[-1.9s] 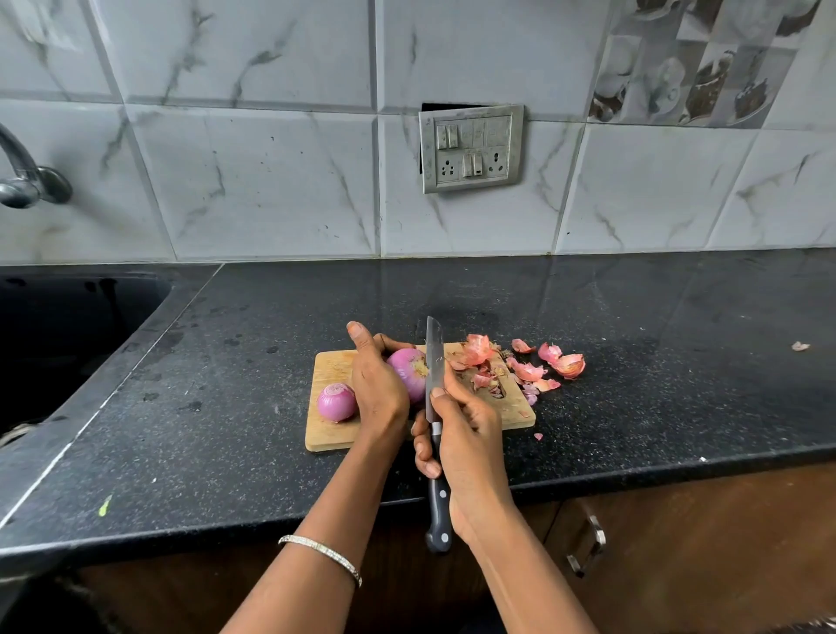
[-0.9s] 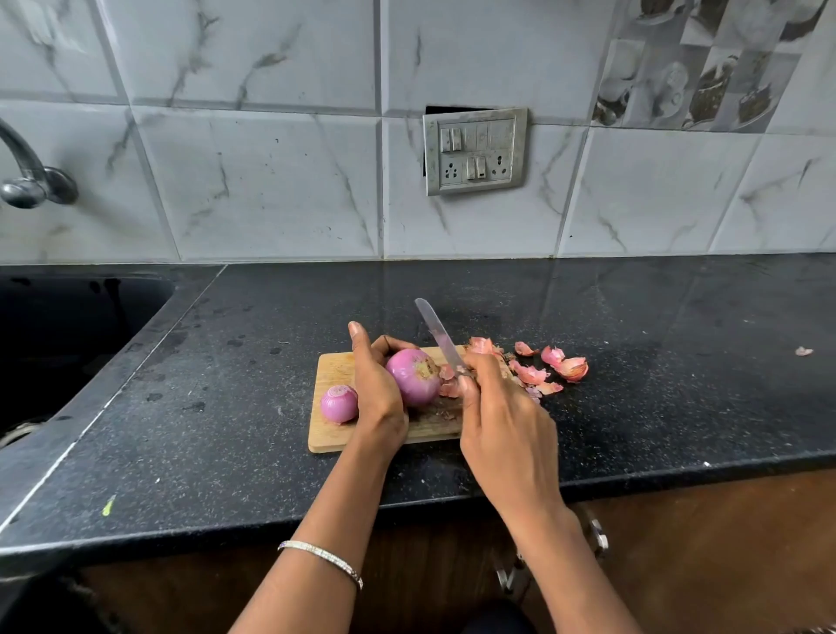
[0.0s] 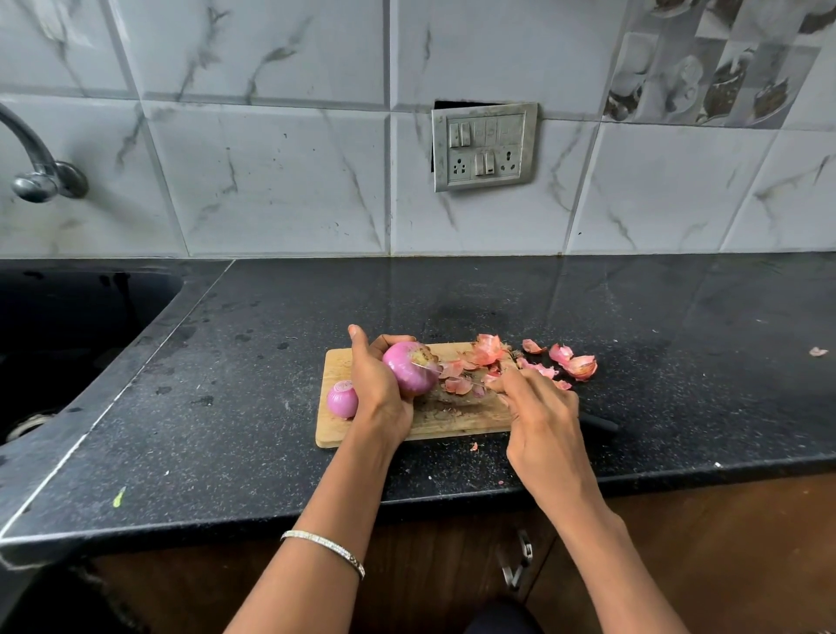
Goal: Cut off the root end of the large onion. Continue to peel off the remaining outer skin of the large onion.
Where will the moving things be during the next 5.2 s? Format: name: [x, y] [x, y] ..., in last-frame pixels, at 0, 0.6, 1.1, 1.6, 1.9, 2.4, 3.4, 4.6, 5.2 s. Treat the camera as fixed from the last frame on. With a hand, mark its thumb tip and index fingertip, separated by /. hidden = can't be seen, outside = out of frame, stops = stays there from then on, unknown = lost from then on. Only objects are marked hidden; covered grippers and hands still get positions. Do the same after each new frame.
large red onion: [410, 369] [412, 370] [415, 368] [421, 371] [432, 379] [466, 350] [456, 359] [441, 353] [441, 354]
black-handled knife: [509, 396] [526, 394] [509, 392] [485, 363] [464, 378] [530, 371] [530, 368] [560, 392] [560, 392]
left hand: [358, 320]/[409, 344] [359, 319]/[411, 344] [358, 315]/[415, 344] [374, 308]/[430, 342] [394, 308]/[435, 336] [476, 353]/[469, 341] [448, 336]/[456, 333] [471, 373]/[445, 330] [468, 377]/[445, 332]
right hand: [523, 411]/[500, 381] [537, 411]/[512, 377] [526, 410]/[499, 383] [434, 361]/[461, 346] [426, 402]/[422, 343] [478, 357]/[475, 338] [522, 358]/[524, 348] [469, 351]/[467, 333] [473, 354]/[470, 340]

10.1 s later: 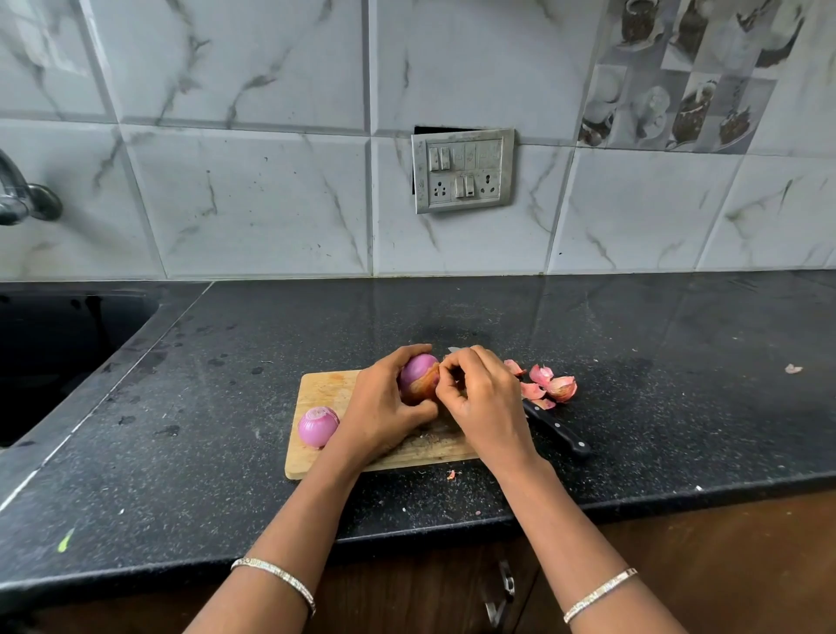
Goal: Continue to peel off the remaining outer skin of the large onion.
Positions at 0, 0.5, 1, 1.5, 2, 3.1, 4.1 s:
right hand: [450, 367]/[452, 372] [443, 374]/[442, 368] [443, 375]/[438, 365] [445, 371]/[447, 372] [455, 369]/[452, 364] [470, 361]/[471, 363] [462, 367]/[456, 356]

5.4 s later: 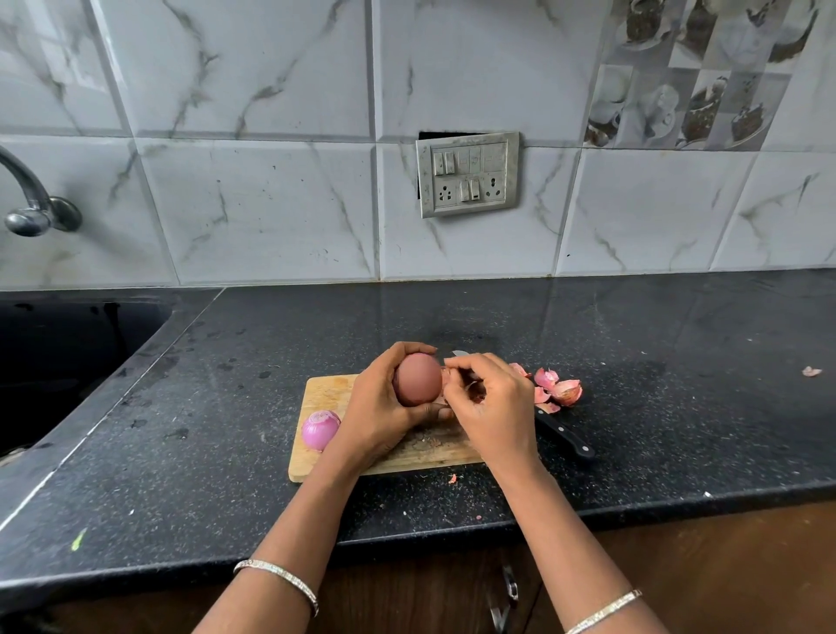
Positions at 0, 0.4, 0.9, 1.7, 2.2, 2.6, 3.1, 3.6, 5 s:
left hand: [456, 409]/[431, 354] [456, 401]/[430, 352] [445, 394]/[420, 354] [440, 402]/[421, 349] [447, 396]/[418, 352] [449, 395]/[415, 346] [445, 402]/[421, 350] [447, 388]/[405, 339] [448, 407]/[436, 358]
right hand: [455, 373]/[451, 365] [468, 361]/[455, 358] [439, 372]/[440, 362] [446, 376]/[446, 368] [462, 375]/[460, 367] [465, 378]/[459, 374] [456, 386]/[449, 379] [450, 384]/[447, 382] [456, 375]/[447, 363]

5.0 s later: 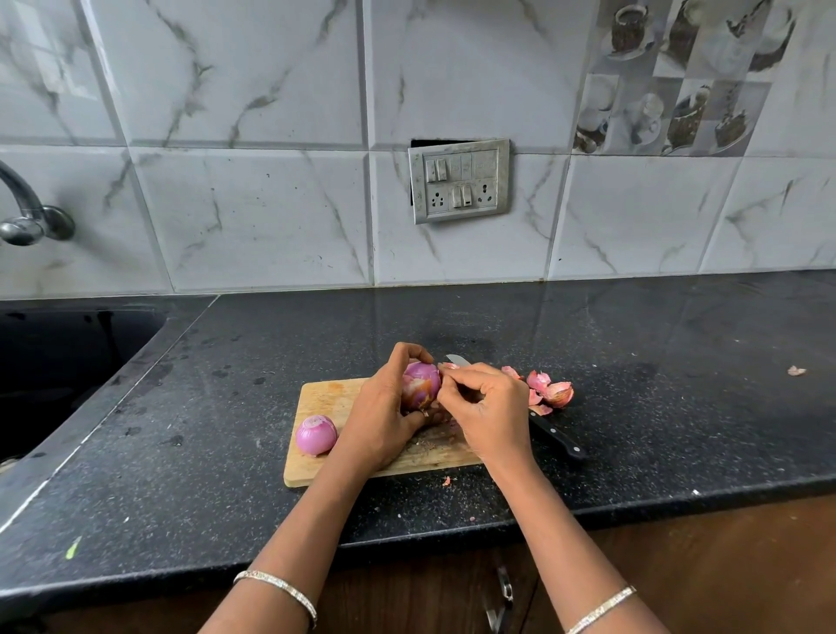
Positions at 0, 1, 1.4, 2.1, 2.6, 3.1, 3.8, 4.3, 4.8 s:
left hand: [441, 411]/[429, 362] [439, 415]/[426, 365] [456, 421]/[427, 365] [445, 410]/[430, 359] [417, 408]/[430, 360] [428, 407]/[433, 360] [413, 411]/[429, 363] [421, 412]/[430, 367] [420, 408]/[427, 365]
right hand: [449, 378]/[440, 367] [448, 380]/[449, 380] [451, 380]/[454, 381] [448, 367]/[445, 361] [440, 372]/[435, 368] [449, 374]/[442, 370] [440, 375]/[435, 372] stops

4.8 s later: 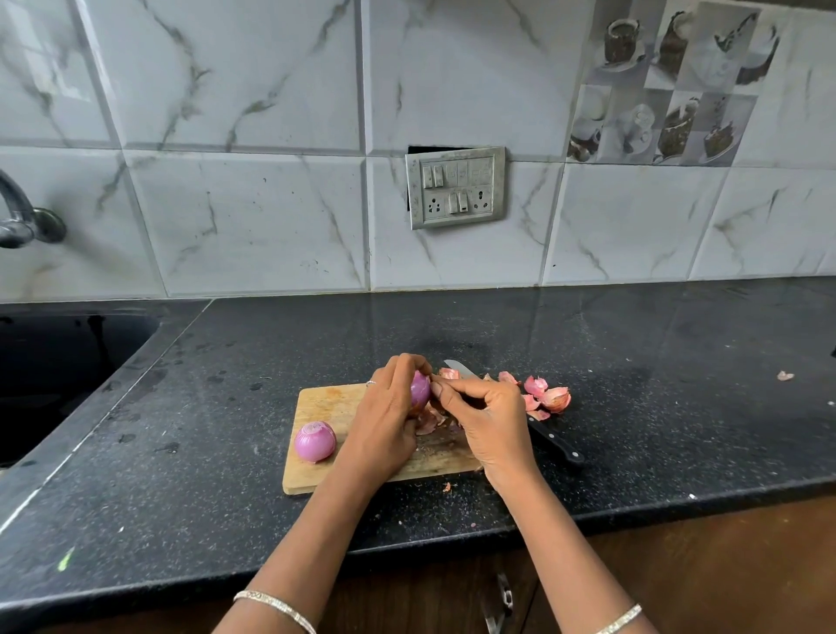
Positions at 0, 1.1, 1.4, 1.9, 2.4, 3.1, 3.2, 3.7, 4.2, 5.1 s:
left hand: [420, 414]/[427, 371] [409, 409]/[431, 371] [413, 413]/[431, 366] [450, 417]/[419, 363] [432, 412]/[417, 360] [420, 415]/[414, 364] [424, 415]/[416, 365] [426, 413]/[416, 365] [435, 406]/[413, 360] [415, 416]/[414, 350]
right hand: [438, 390]/[436, 381] [441, 391]/[435, 386] [444, 391]/[443, 391] [455, 386]/[456, 388] [434, 379]/[433, 363] [434, 386]/[431, 368] [438, 387]/[431, 367] [433, 385]/[431, 367] [441, 380]/[434, 365] [422, 395]/[428, 386]

